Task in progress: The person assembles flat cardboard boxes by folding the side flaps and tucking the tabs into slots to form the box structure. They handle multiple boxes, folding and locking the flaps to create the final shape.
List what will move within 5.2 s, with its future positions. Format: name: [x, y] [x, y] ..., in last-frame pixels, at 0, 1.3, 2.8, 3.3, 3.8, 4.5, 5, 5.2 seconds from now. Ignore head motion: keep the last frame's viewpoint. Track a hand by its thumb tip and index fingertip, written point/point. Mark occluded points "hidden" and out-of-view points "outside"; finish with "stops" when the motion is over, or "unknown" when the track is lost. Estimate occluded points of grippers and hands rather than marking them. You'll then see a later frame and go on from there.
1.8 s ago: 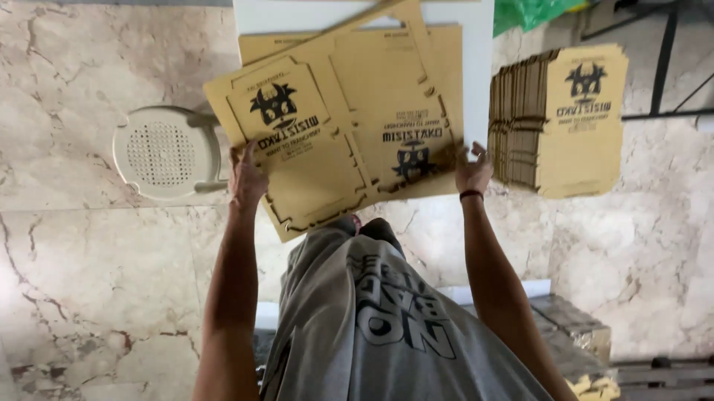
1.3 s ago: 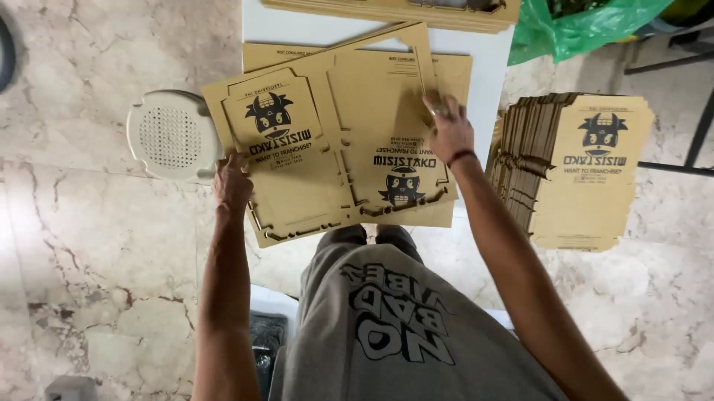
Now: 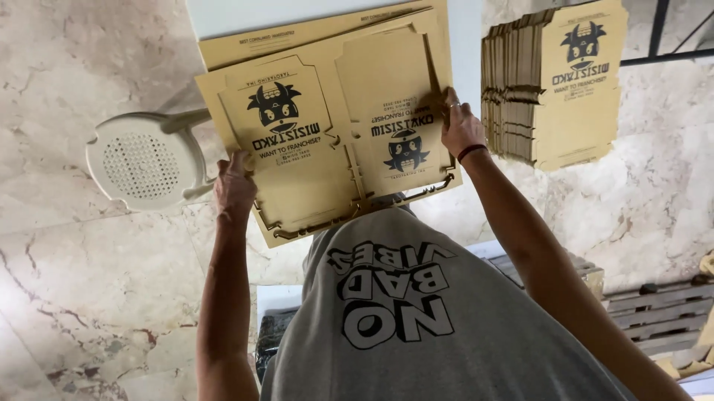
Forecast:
left hand: [247, 175]/[249, 153] [242, 181]/[249, 155] [248, 172]/[254, 147] [239, 160]/[251, 138] [240, 160]/[252, 138] [237, 171]/[249, 140] stops
right hand: [445, 124]/[449, 97] [447, 143]/[457, 102] [445, 135]/[441, 111] [445, 128]/[436, 104] [441, 127]/[438, 102] [450, 125]/[443, 103] [453, 125]/[448, 101] [456, 121]/[449, 100]

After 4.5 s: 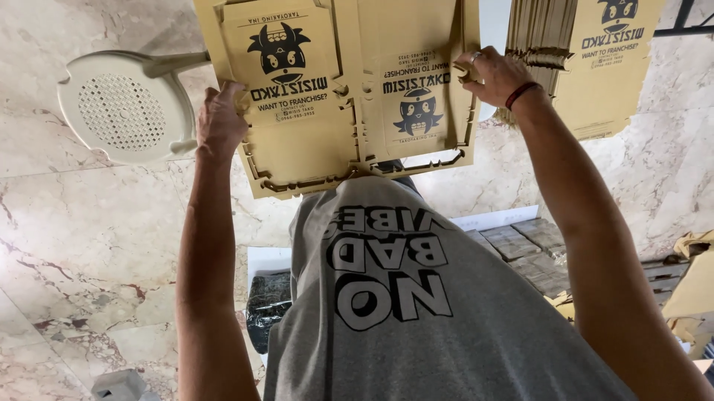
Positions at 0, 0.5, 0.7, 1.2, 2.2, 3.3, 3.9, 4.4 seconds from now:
cardboard offcut frame: [346, 76] [348, 76] [349, 76] [348, 76] [350, 74] [357, 79] [358, 74] [387, 71]
left hand: [230, 122]/[244, 86] [233, 117]/[244, 88] [231, 119]/[244, 88] [237, 112]/[246, 88] [239, 112]/[250, 87] [240, 113]/[254, 87] [227, 105]/[244, 68] [189, 99]/[194, 37]
right hand: [467, 85]/[461, 59] [471, 85]/[468, 58] [474, 81]/[469, 56] [461, 81]/[460, 56] [477, 86]/[469, 56] [470, 98]/[466, 70] [515, 81]/[508, 52] [573, 73]/[557, 30]

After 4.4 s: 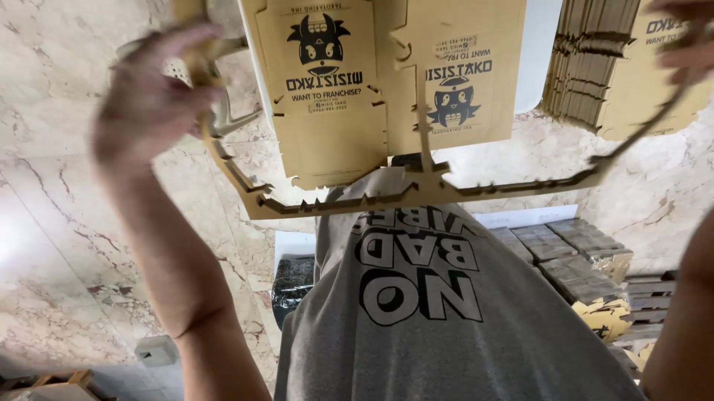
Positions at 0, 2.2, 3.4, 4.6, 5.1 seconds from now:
cardboard offcut frame: [418, 61] outside outside stops
die-cut printed box blank: [326, 91] [326, 91] [326, 91] [650, 68] [674, 44]
left hand: [219, 89]/[224, 27] outside [272, 11]/outside [585, 141]/[560, 129] [670, 87]/[625, 53]

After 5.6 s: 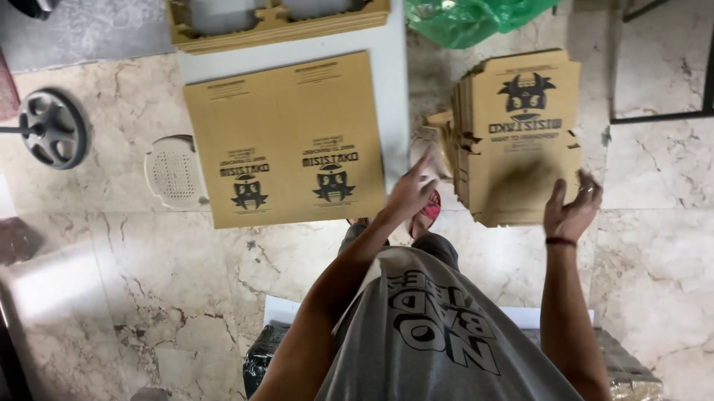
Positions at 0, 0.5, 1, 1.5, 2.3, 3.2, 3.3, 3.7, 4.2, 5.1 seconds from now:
left hand: [433, 178]/[425, 144] [225, 210]/[224, 200] [282, 193]/[263, 168] [353, 220]/[355, 166] [348, 214]/[352, 166] [340, 208]/[353, 167] [338, 208]/[354, 167] [330, 113]/[323, 77] [313, 102]/[306, 83] [380, 146]/[355, 100]
right hand: [559, 179]/[575, 173] [389, 207]/[394, 210] [346, 215]/[355, 215] [342, 221]/[350, 226] [344, 219]/[343, 219] [339, 216]/[336, 220] [343, 218]/[342, 222] [362, 197]/[366, 212] [371, 204]/[386, 217] [373, 161]/[365, 176]

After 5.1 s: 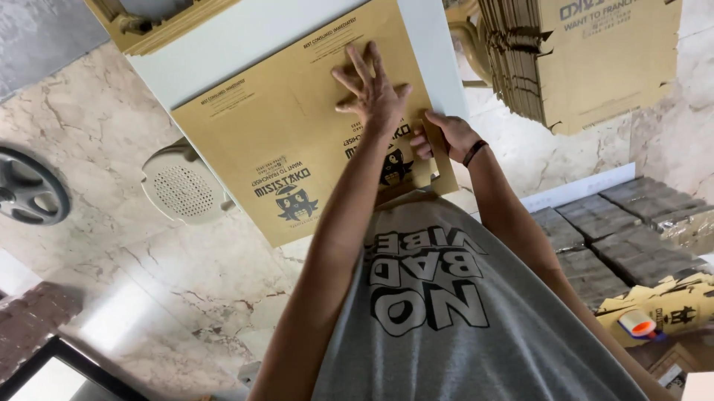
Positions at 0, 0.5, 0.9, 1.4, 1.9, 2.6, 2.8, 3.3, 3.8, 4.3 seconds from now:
large printed cardboard sheet: [318, 120] [319, 119] [315, 115] [311, 119] [312, 124] [332, 148] [330, 145] [311, 148] [301, 155] [309, 154]
left hand: [414, 86]/[369, 40] [415, 93]/[369, 45] [412, 106]/[371, 54] [414, 102]/[370, 49] [393, 108]/[382, 64] [228, 99]/[210, 70] [276, 146]/[261, 107] [332, 215]/[313, 165] [330, 206]/[316, 165] [304, 211]/[282, 174]
right hand: [423, 111]/[421, 133] [424, 113]/[419, 140] [430, 98]/[424, 123] [427, 83]/[421, 120] [433, 110]/[434, 126] [363, 200]/[368, 198] [324, 225]/[329, 216] [310, 229]/[318, 230] [309, 234]/[315, 239] [303, 233]/[310, 227]

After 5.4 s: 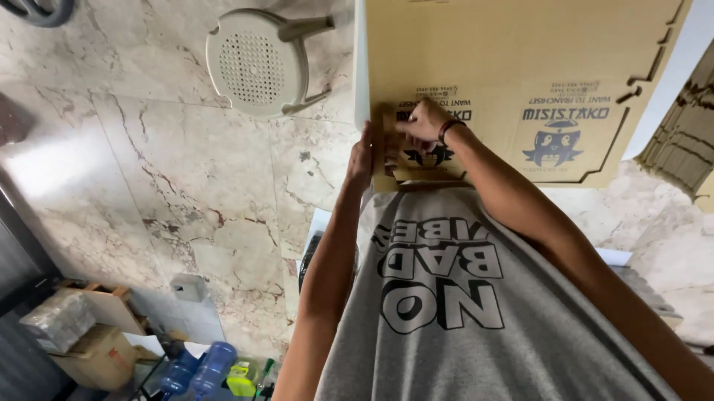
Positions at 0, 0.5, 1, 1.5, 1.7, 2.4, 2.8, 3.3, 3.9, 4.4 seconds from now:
large printed cardboard sheet: [508, 78] [501, 71] [494, 61] [496, 60] [509, 72] [500, 74] [490, 88] [502, 79] stops
left hand: [368, 117]/[390, 136] [374, 97]/[380, 119] [381, 87]/[389, 110] [384, 79]/[405, 104] [394, 63]/[419, 87] [393, 160]/[398, 161] [385, 164]/[381, 157] [474, 115]/[478, 47] [472, 91]/[478, 37] [479, 88]/[465, 13]
right hand: [390, 120]/[411, 139] [381, 90]/[405, 118] [385, 95]/[399, 121] [388, 99]/[403, 93] [389, 84]/[404, 89] [499, 147]/[514, 155] [493, 137]/[505, 163] [473, 152]/[506, 167] [492, 144]/[508, 157] [515, 104]/[488, 125]

